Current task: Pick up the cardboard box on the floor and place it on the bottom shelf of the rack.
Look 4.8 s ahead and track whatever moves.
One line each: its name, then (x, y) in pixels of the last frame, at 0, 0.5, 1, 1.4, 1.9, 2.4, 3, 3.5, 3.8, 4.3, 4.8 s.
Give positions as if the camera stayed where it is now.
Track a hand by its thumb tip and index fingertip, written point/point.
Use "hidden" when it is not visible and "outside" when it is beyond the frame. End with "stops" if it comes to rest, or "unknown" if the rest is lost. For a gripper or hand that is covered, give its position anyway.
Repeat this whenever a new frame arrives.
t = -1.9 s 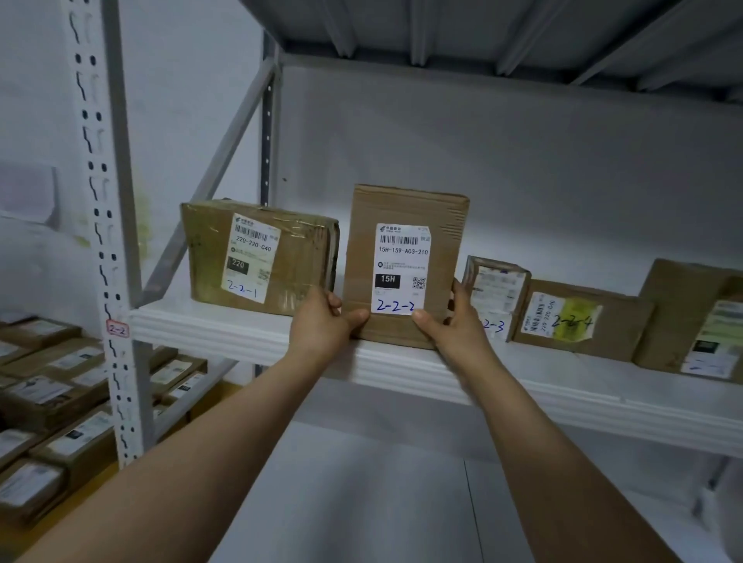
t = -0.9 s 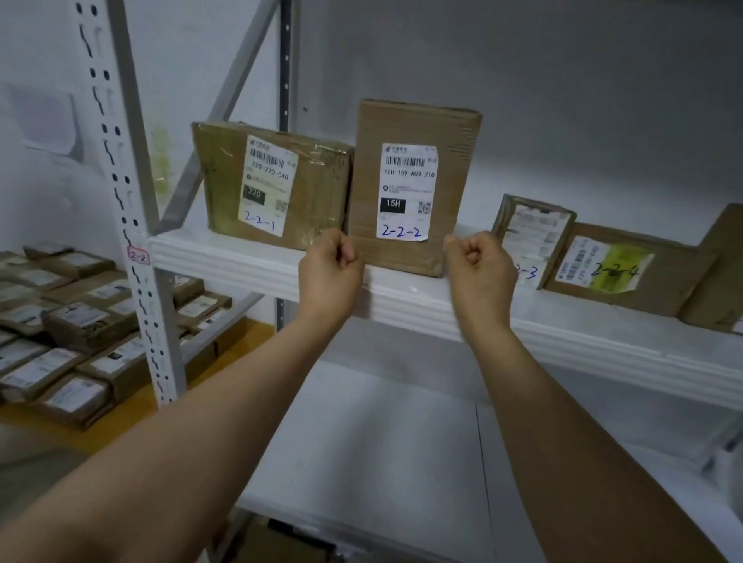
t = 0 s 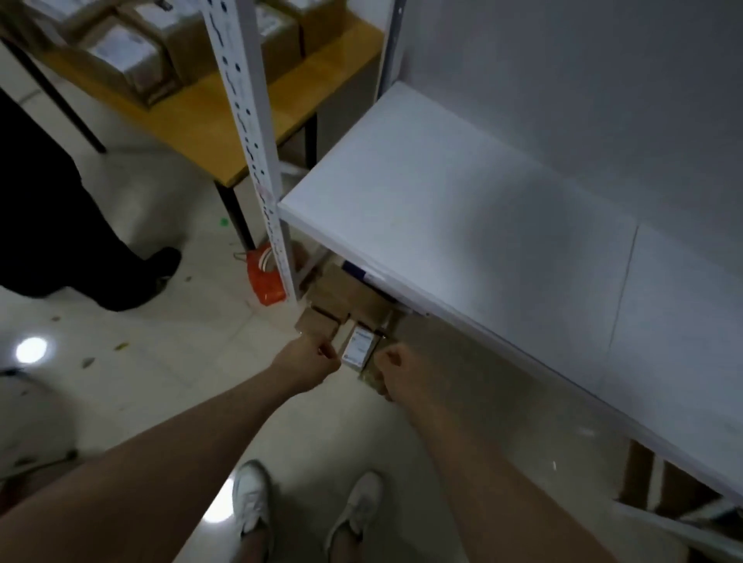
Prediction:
small box with red-circled 2-3-7 label: (303, 364) (303, 364) (307, 374) (321, 375) (324, 350) (310, 355) (343, 352) (438, 335) (611, 396) outside outside
left hand: (337, 360)/(332, 361) (311, 388)/(292, 370) (313, 373)/(294, 356) (318, 352)/(325, 322) (319, 336)/(323, 319) (307, 332)/(312, 322) (331, 345)/(345, 306) (403, 377)/(425, 345) (569, 444)/(592, 418) outside outside
right hand: (382, 352)/(380, 361) (336, 373)/(335, 372) (334, 357)/(333, 356) (330, 359)/(331, 349) (334, 333)/(331, 322) (342, 324)/(329, 325) (365, 350)/(368, 327) (431, 370)/(453, 343) (585, 439)/(623, 429) (733, 535)/outside outside

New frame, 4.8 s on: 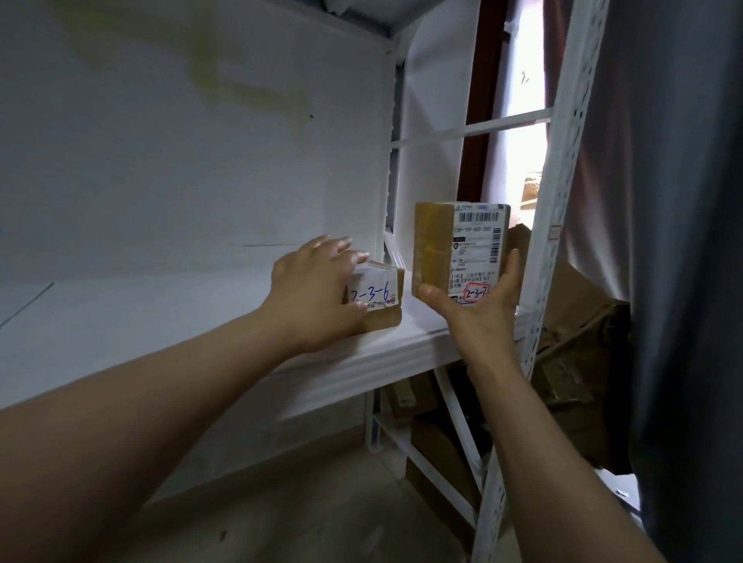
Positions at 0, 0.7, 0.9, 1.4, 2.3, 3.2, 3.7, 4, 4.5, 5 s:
small box with red-circled 2-3-7 label: (462, 253) (395, 271) (394, 272) (391, 275) hidden hidden hidden hidden hidden hidden
small cardboard box marked 2-3-6: (366, 295) (337, 295) (340, 294) (343, 300) hidden hidden hidden hidden hidden hidden
left hand: (369, 297)/(366, 241) (321, 295)/(335, 254) (326, 291)/(337, 252) (341, 291)/(339, 255) unknown
right hand: (420, 285)/(509, 246) (386, 261)/(422, 209) (356, 245)/(390, 203) (368, 249)/(375, 223) unknown

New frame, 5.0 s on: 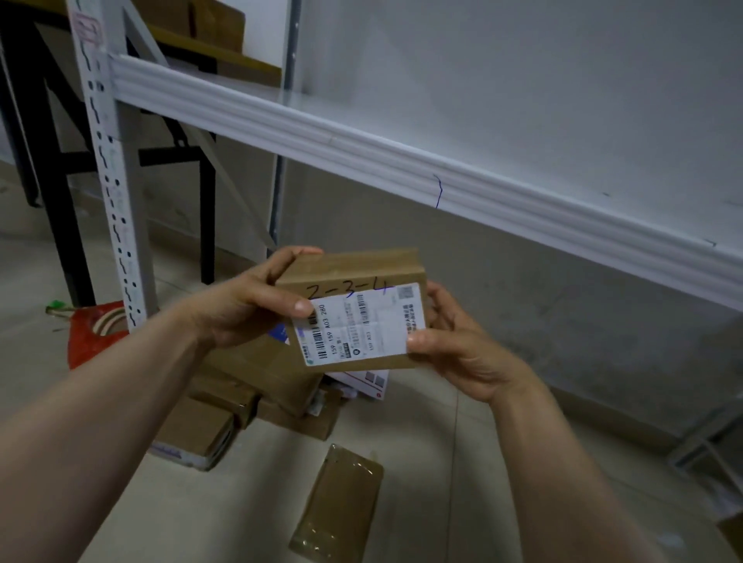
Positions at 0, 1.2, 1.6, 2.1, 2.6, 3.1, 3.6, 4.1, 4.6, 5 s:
cardboard box marked 2-3-4: (355, 311) (654, 177) (623, 179) (637, 170) stops
yellow-taped box marked 2-3-2: (338, 506) (338, 506) (338, 506) (338, 506) (338, 506) (343, 496) (347, 463) (355, 410) (369, 415) (365, 457)
left hand: (308, 322)/(329, 264) (649, 195)/(625, 148) (637, 189)/(614, 144) (586, 197)/(592, 162) (346, 393)/(346, 401) (321, 505)/(311, 501) (320, 487)/(335, 439) (322, 393)/(324, 413) (340, 415)/(335, 411) (365, 433)/(373, 407)
right hand: (406, 349)/(399, 293) outside (735, 188)/outside (633, 179)/(639, 206) (380, 403)/(390, 426) (341, 507)/(336, 516) (360, 449)/(362, 472) (417, 392)/(410, 415) (392, 385)/(402, 374) (360, 387)/(368, 361)

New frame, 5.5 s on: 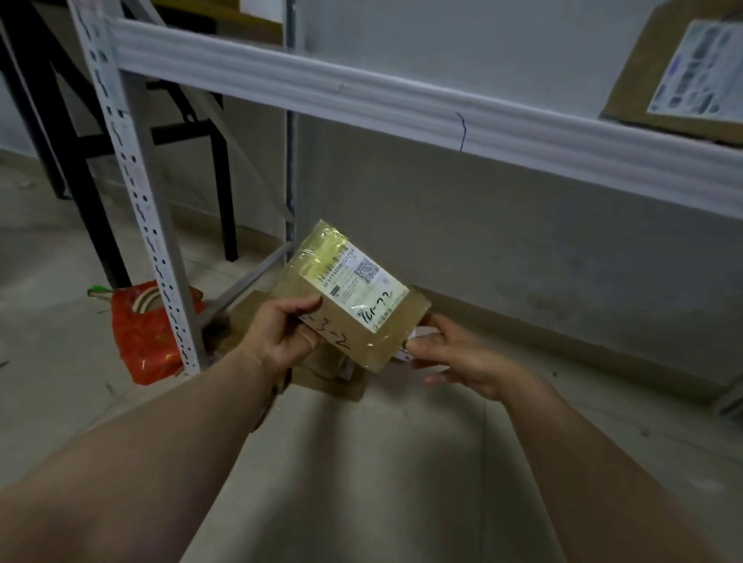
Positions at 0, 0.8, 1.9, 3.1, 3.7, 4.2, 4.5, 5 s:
yellow-taped box marked 2-3-2: (352, 296) outside outside hidden hidden hidden hidden (444, 30)
small box with blue-white label marked 2-3-3: (234, 385) (234, 385) (234, 385) (234, 385) (240, 396) (269, 429) (292, 410) (368, 334)
left hand: (324, 306)/(336, 284) (253, 29)/outside (393, 38)/outside (218, 376)/(190, 384) (245, 400)/(201, 397) (265, 386)/(255, 410) (296, 368)/(282, 393) (351, 353)/(347, 287)
right hand: (402, 344)/(409, 320) outside (510, 44)/outside (316, 390)/(309, 393) (279, 412)/(298, 402) (288, 414)/(298, 439) (315, 387)/(317, 404) (412, 294)/(379, 332)

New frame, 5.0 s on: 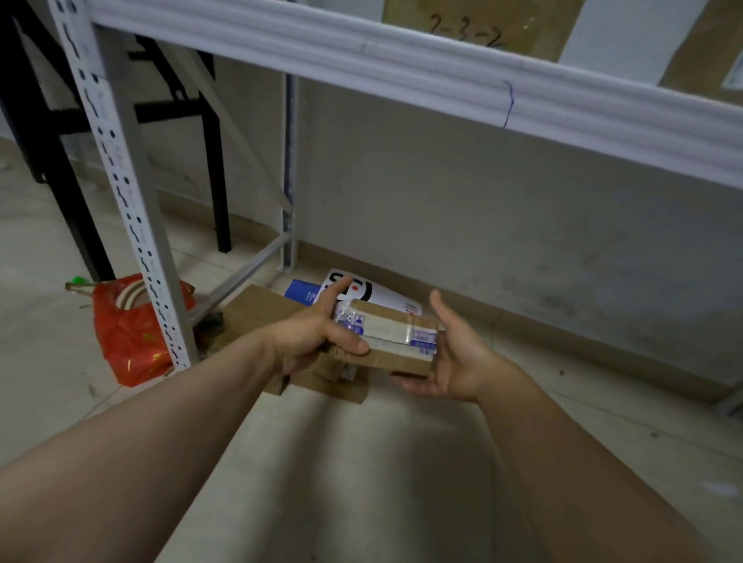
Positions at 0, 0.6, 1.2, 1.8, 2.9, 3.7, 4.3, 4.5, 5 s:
yellow-taped box marked 2-3-2: (478, 26) (478, 26) (478, 26) (478, 26) (478, 26) outside outside outside outside
small box with blue-white label marked 2-3-3: (385, 339) (430, 299) (408, 289) (423, 294) outside (648, 2) (636, 16) stops
left hand: (366, 361)/(359, 284) (376, 283)/(396, 306) (408, 343)/(415, 325) (399, 335)/(410, 298) outside (570, 20)/outside outside outside (275, 314)/(292, 313)
right hand: (432, 294)/(394, 335) (463, 302)/(462, 268) (448, 274)/(443, 258) (464, 250)/(452, 244) outside outside outside outside (376, 313)/(381, 325)

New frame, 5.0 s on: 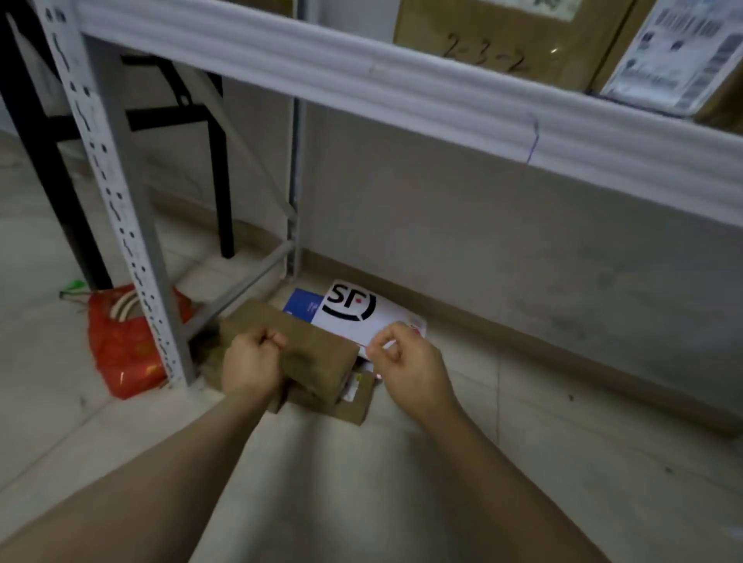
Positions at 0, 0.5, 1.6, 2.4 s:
long cardboard box: (296, 348) (284, 345) (294, 323) (282, 407)
left hand: (270, 341)/(287, 340) (276, 367)/(278, 365) (305, 337)/(303, 320) (243, 436)/(306, 376)
right hand: (375, 347)/(380, 361) (336, 361)/(337, 376) (337, 421)/(359, 366) (391, 352)/(385, 340)

